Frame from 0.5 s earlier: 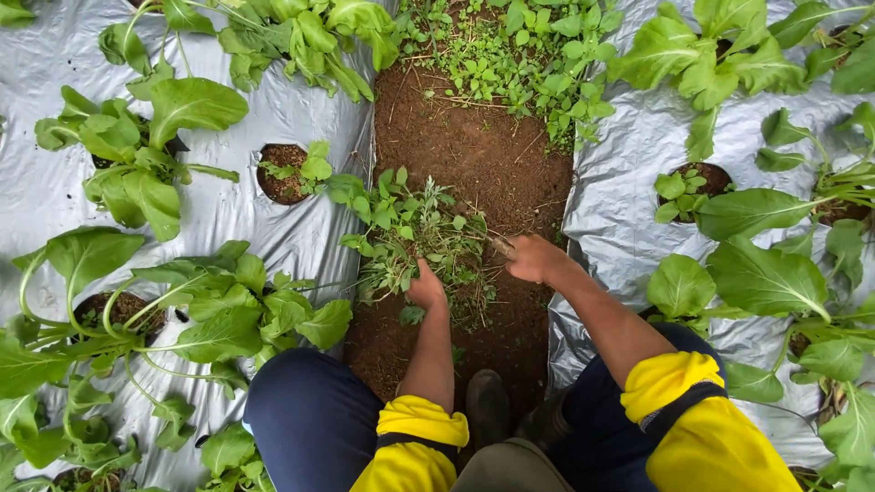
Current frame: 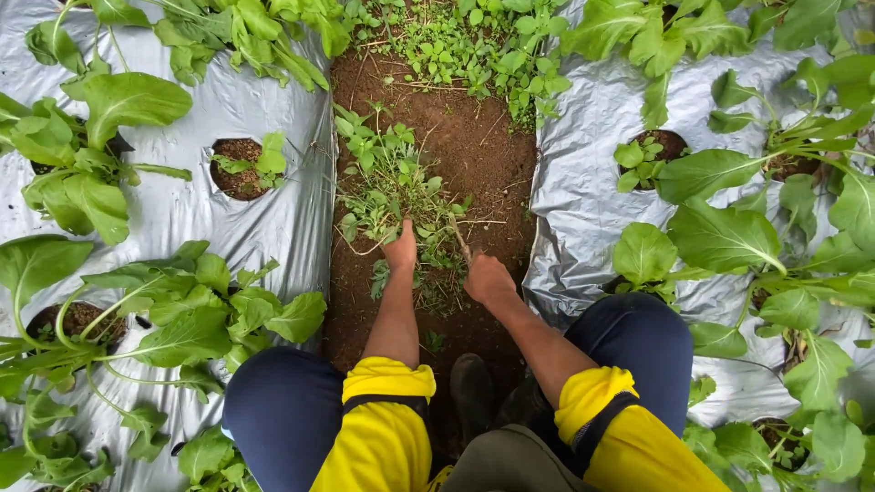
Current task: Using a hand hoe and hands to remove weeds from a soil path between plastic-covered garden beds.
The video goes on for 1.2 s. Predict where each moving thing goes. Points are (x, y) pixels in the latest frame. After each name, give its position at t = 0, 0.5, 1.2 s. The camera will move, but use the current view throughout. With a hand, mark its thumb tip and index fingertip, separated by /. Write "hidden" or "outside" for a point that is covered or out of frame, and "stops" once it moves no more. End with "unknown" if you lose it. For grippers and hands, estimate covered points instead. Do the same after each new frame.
small hand hoe: (463, 247) (509, 234) (487, 243)
left hand: (410, 217)/(400, 243) (437, 229)/(420, 257) (438, 224)/(397, 234)
right hand: (470, 276)/(481, 255) (506, 273)/(523, 257) (484, 276)/(500, 258)

